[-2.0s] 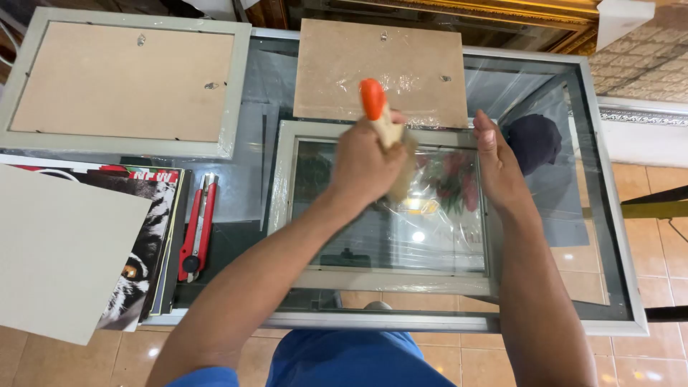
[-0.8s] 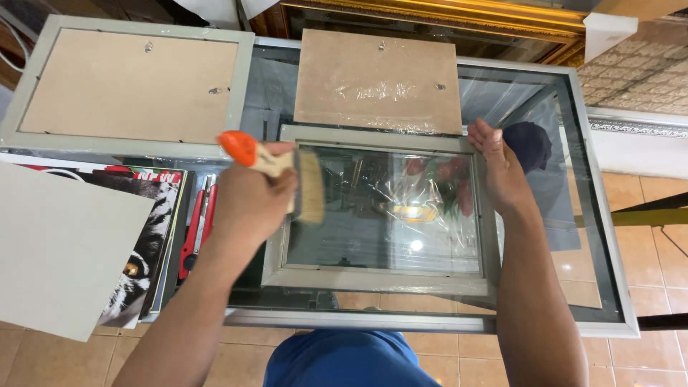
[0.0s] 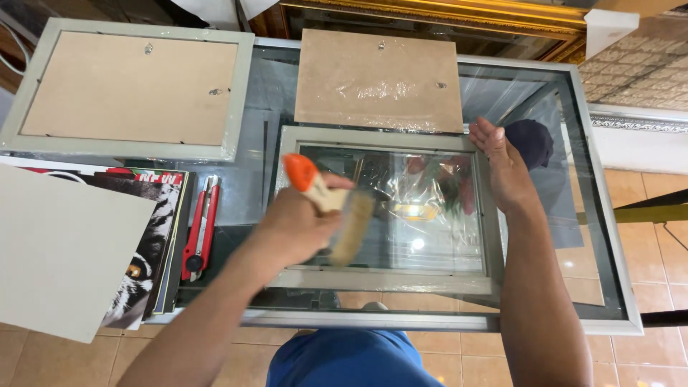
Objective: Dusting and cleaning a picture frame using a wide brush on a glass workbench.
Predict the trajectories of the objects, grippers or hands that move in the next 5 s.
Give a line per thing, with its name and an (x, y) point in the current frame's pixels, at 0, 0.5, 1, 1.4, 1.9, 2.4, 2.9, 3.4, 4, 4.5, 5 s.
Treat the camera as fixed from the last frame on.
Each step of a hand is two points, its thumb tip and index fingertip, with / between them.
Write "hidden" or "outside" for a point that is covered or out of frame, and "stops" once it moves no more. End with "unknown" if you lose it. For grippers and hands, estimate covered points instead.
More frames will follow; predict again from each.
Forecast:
wide brush with orange-tipped handle: (331, 202) (329, 140) (374, 152) (404, 225) (447, 167) (421, 166) (453, 188) (469, 246) (431, 214) (492, 222) (355, 211)
left hand: (336, 217)/(353, 185) (330, 159)/(346, 140) (374, 175)/(386, 161) (404, 253)/(406, 234) (443, 172)/(448, 149) (291, 148)/(283, 138) (292, 141)/(285, 127) (293, 140)/(286, 130) (294, 140)/(285, 131) (290, 139)/(283, 129) (289, 134)/(286, 136)
right hand: (502, 129)/(481, 120) (486, 135)/(476, 121) (480, 138)/(473, 124) (479, 139)/(471, 127) (422, 190)/(432, 159) (429, 165)/(422, 154) (463, 209)/(452, 191) (467, 264)/(467, 251) (441, 229)/(434, 206) (515, 235)/(512, 236) (376, 234)/(372, 213)

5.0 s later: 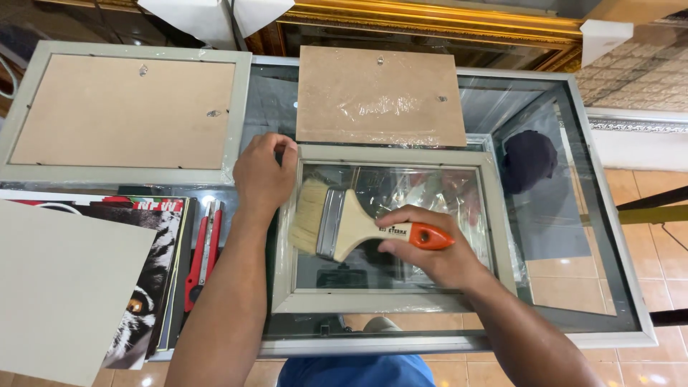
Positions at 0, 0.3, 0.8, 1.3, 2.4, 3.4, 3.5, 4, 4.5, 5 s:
wide brush with orange-tipped handle: (363, 227) (529, 195) (366, 195) (568, 187) (457, 253) (561, 180) (584, 161) (558, 223) (442, 206) (381, 191)
right hand: (386, 250)/(381, 228) (570, 188)/(557, 182) (384, 218)/(384, 190) (620, 192)/(610, 181) (510, 265)/(478, 250) (621, 185)/(608, 178) (625, 179)/(621, 167) (638, 196)/(624, 199) (486, 182)/(477, 184) (448, 185)/(437, 172)

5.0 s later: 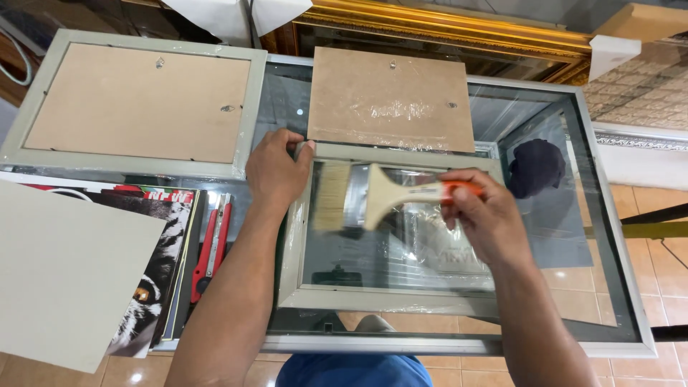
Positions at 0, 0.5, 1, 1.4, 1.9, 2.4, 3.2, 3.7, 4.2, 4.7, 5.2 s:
wide brush with orange-tipped handle: (389, 195) (543, 189) (452, 194) (444, 197) (555, 222) (468, 224) (567, 251) (413, 220) (393, 194) (525, 195) (402, 189)
left hand: (308, 146)/(298, 146) (307, 148)/(298, 146) (307, 147)/(298, 146) (307, 147)/(298, 146) (309, 147)/(298, 147) (308, 148)/(299, 147) (307, 148)/(298, 146) (310, 149)/(299, 147) (309, 146)/(298, 144) (308, 146)/(299, 147) (401, 238)/(391, 167)
right hand: (456, 191)/(445, 177) (639, 168)/(626, 170) (518, 177)/(504, 174) (511, 179)/(497, 178) (643, 211)/(626, 208) (533, 213)/(522, 207) (650, 232)/(631, 244) (467, 206)/(463, 192) (451, 200)/(445, 186) (616, 180)/(601, 176) (457, 203)/(460, 173)

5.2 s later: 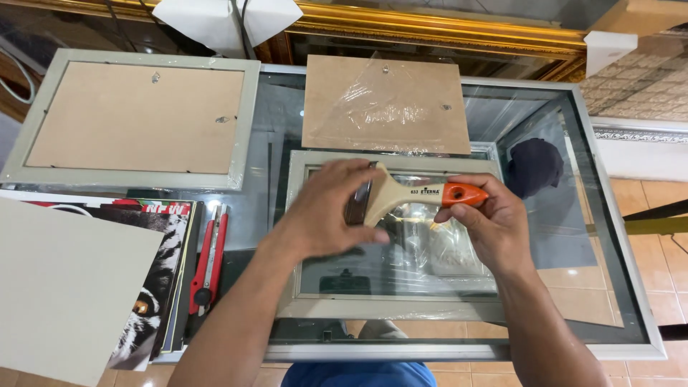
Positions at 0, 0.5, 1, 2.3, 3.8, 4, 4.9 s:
wide brush with orange-tipped handle: (396, 193) (414, 218) (395, 230) (344, 120) (446, 106) (482, 231) (489, 132)
left hand: (395, 244)/(384, 172) (406, 236)/(403, 221) (392, 253)/(399, 211) (364, 145)/(337, 133) (437, 123)/(439, 107) (478, 236)/(476, 217) (497, 146)/(491, 132)
right hand: (452, 206)/(454, 175) (411, 237)/(411, 222) (402, 255)/(408, 252) (466, 169)/(467, 155) (503, 156)/(478, 145) (513, 153)/(483, 142) (529, 145)/(506, 122)

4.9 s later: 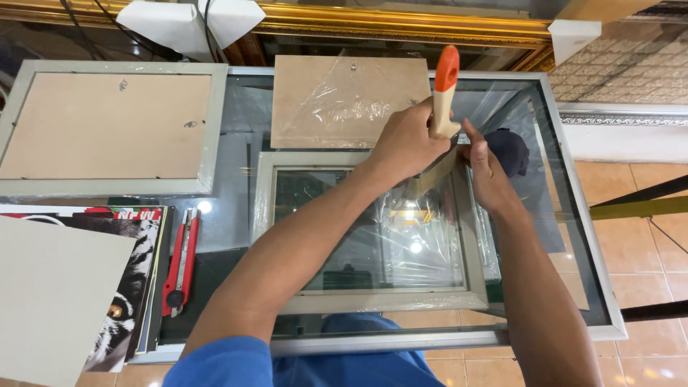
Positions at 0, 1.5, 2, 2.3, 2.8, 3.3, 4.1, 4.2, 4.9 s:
wide brush with orange-tipped handle: (442, 127) (419, 186) (136, 269) (274, 264) (440, 203) (151, 263) (452, 247) (426, 247) (282, 239)
left hand: (450, 139)/(444, 126) (426, 193)/(429, 178) (167, 262)/(143, 255) (287, 270)/(277, 260) (447, 209)/(445, 194) (174, 263)/(158, 248) (458, 253)/(460, 235) (429, 257)/(435, 238) (287, 248)/(292, 232)
right hand: (481, 137)/(464, 115) (455, 152)/(447, 128) (449, 163)/(450, 138) (451, 161)/(447, 138) (462, 156)/(440, 140) (443, 165)/(437, 143) (457, 153)/(438, 136) (455, 154)/(436, 137) (447, 159)/(435, 140)

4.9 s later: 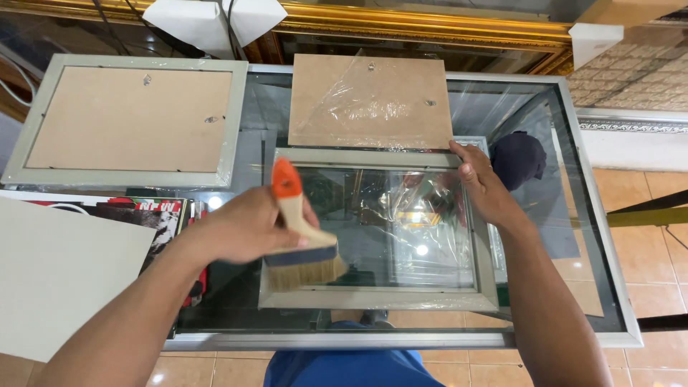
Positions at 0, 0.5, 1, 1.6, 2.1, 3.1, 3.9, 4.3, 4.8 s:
wide brush with orange-tipped handle: (298, 233) (355, 235) (382, 234) (419, 194) (430, 209) (467, 149) (319, 171) (516, 171) (388, 203)
left hand: (303, 242)/(307, 227) (359, 250)/(366, 228) (381, 251)/(393, 243) (416, 205)/(426, 198) (438, 225)/(436, 201) (422, 141)/(406, 104) (280, 157)/(279, 148) stops
right hand: (462, 158)/(450, 140) (461, 161)/(448, 141) (458, 164)/(447, 142) (461, 161)/(448, 137) (485, 155)/(459, 134) (457, 174)/(475, 163) (307, 175)/(303, 156) (495, 177)/(492, 161) (388, 219)/(379, 204)

